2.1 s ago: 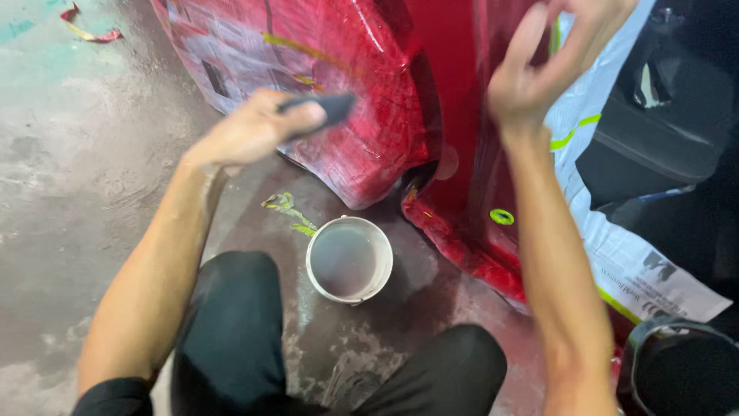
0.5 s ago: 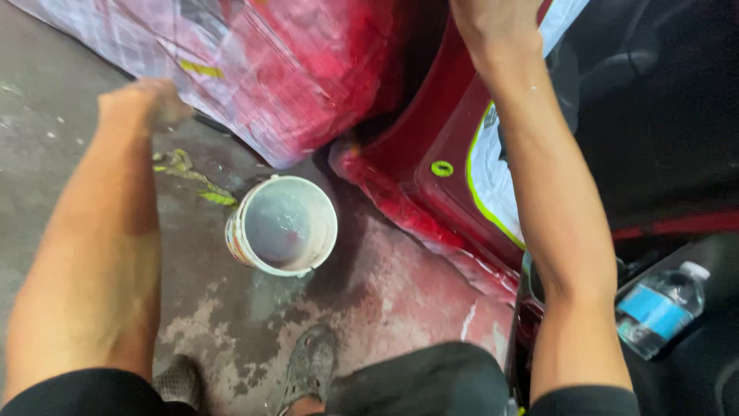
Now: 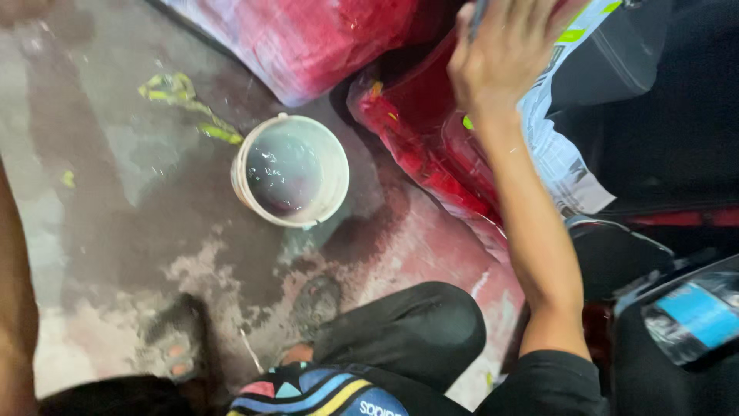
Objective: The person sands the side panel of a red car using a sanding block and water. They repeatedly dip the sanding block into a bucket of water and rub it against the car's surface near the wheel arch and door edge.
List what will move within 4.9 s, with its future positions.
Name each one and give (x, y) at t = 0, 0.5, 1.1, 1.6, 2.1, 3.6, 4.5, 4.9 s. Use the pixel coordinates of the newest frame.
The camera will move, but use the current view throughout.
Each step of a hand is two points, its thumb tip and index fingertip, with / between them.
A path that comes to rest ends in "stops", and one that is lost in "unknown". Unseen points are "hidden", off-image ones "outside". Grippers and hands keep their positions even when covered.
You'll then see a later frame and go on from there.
dark gray sanding block with yellow core: (479, 16) (404, 82) outside outside outside outside outside outside
right hand: (455, 44)/(488, 2) (415, 102)/(422, 69) outside outside outside outside outside (466, 11)/outside

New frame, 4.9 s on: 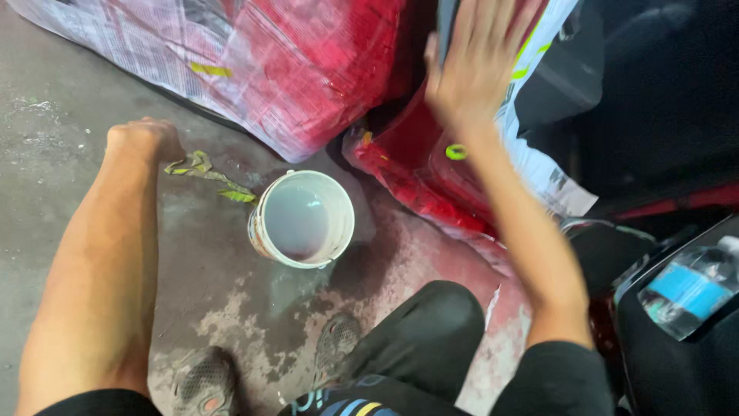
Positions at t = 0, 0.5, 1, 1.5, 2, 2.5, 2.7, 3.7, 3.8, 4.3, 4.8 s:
dark gray sanding block with yellow core: (448, 29) (416, 108) (403, 132) (409, 109) (423, 90) (429, 72) (433, 62) (432, 68) (429, 78) (414, 130) (449, 16)
left hand: (180, 149)/(163, 133) (162, 151)/(138, 139) (146, 142)/(112, 134) (131, 139)/(87, 131) (163, 135)/(146, 122) (172, 132)/(159, 119) (160, 133)/(148, 120) (140, 138)/(118, 128) (144, 145)/(124, 136) (153, 136)/(135, 122) (163, 131)/(149, 123)
right hand: (428, 70)/(462, 28) (405, 103)/(434, 69) (397, 121)/(422, 94) (395, 138)/(415, 117) (411, 89)/(445, 55) (417, 61)/(460, 10) (416, 74)/(453, 35) (409, 105)/(444, 81) (408, 111)/(444, 85) (410, 107)/(441, 74) (426, 30)/outside

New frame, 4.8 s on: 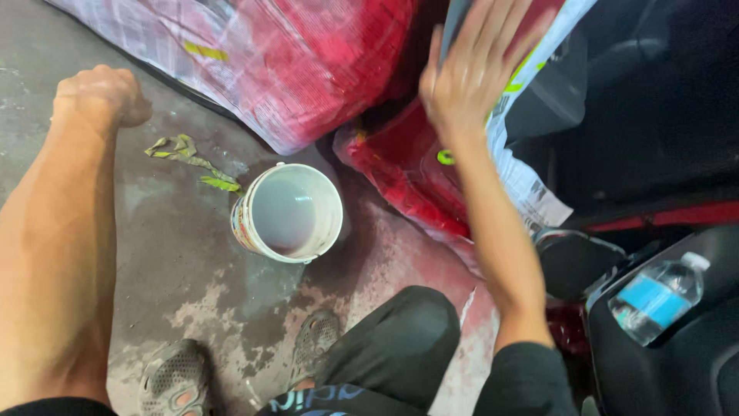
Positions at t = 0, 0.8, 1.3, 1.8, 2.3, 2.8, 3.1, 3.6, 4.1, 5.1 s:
dark gray sanding block with yellow core: (456, 25) outside (460, 2) (449, 7) (323, 142) (301, 131) (286, 133) (261, 135) outside hidden
left hand: (149, 110)/(134, 100) (175, 103)/(170, 94) (185, 120)/(173, 102) (225, 122)/(216, 106) (334, 116)/(353, 110) (317, 142)/(312, 143) (301, 223)/(294, 213) (283, 129)/(276, 122) outside unknown
right hand: (432, 37)/outside (460, 1)/outside outside (448, 26)/outside (347, 125)/(318, 125) (404, 59)/outside (398, 73)/(422, 21) (377, 86)/(374, 62) (387, 96)/(383, 84) (408, 107)/(404, 98)

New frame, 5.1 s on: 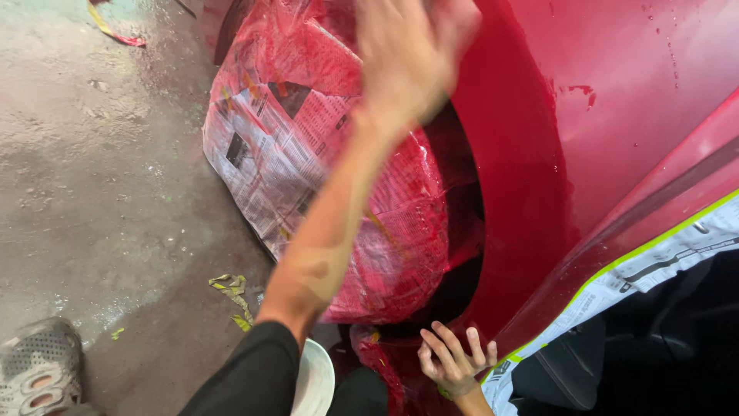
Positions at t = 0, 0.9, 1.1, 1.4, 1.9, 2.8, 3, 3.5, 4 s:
dark gray sanding block with yellow core: hidden hidden (515, 312) (462, 303) (275, 400) hidden hidden hidden hidden
left hand: (489, 49)/outside (575, 262)/(529, 217) (522, 316)/(514, 282) (410, 321)/(428, 313) (300, 362)/(294, 360) (283, 355)/(282, 351) (286, 362)/(287, 360) (327, 361)/(331, 352) (329, 344)/(319, 345)
right hand: (427, 341)/(425, 331) (451, 373)/(471, 371) (460, 397)/(468, 389) (286, 382)/(295, 362) (265, 405)/(271, 392) outside outside (292, 389)/(305, 358) (308, 370)/(322, 358)

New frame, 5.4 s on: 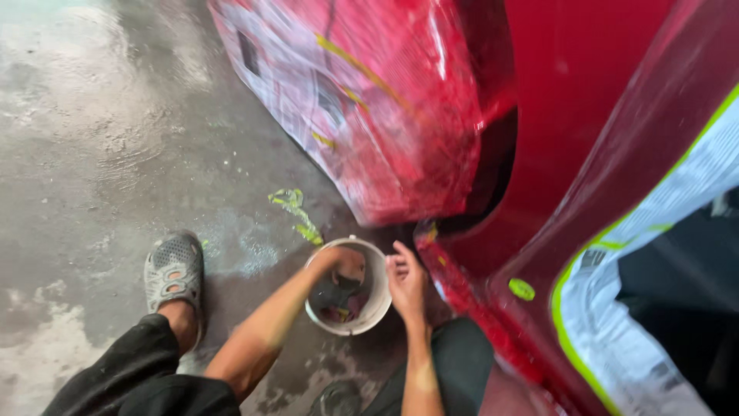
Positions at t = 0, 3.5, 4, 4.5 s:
dark gray sanding block with yellow core: (344, 281) outside hidden hidden
left hand: (357, 285)/(365, 283) outside outside outside
right hand: (387, 259)/(394, 243) (655, 129)/(721, 72) (663, 130)/(723, 73) (668, 121)/(727, 73)

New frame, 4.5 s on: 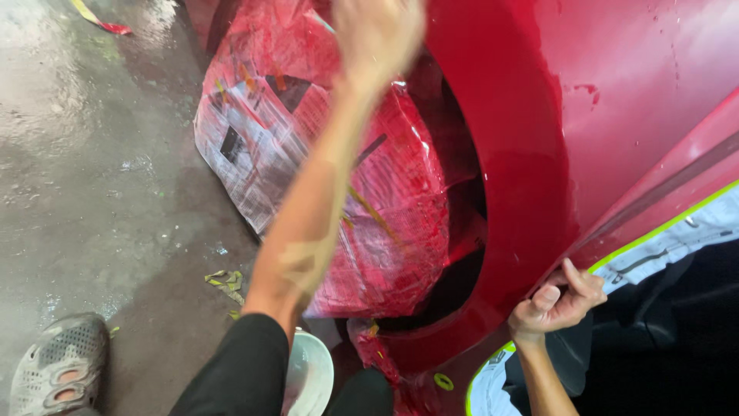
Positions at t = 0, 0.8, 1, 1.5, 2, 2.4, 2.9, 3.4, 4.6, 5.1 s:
dark gray sanding block with yellow core: hidden (507, 125) (500, 117) (532, 116) (537, 194) (502, 157) (507, 146) (512, 136) (417, 14) hidden
left hand: (483, 5)/outside (575, 151)/(507, 71) (605, 213)/(554, 105) (596, 138)/(539, 94) (609, 238)/(572, 125) (587, 221)/(546, 125) (565, 149)/(497, 81) (592, 204)/(542, 75) (511, 71)/outside outside
right hand: (547, 289)/(567, 263) (556, 292)/(555, 269) (568, 295)/(565, 278) (561, 286)/(554, 272) (560, 284)/(551, 269) (558, 293)/(553, 274) (565, 285)/(554, 270) (564, 293)/(561, 276) (588, 310)/(578, 306) (587, 302)/(565, 304)

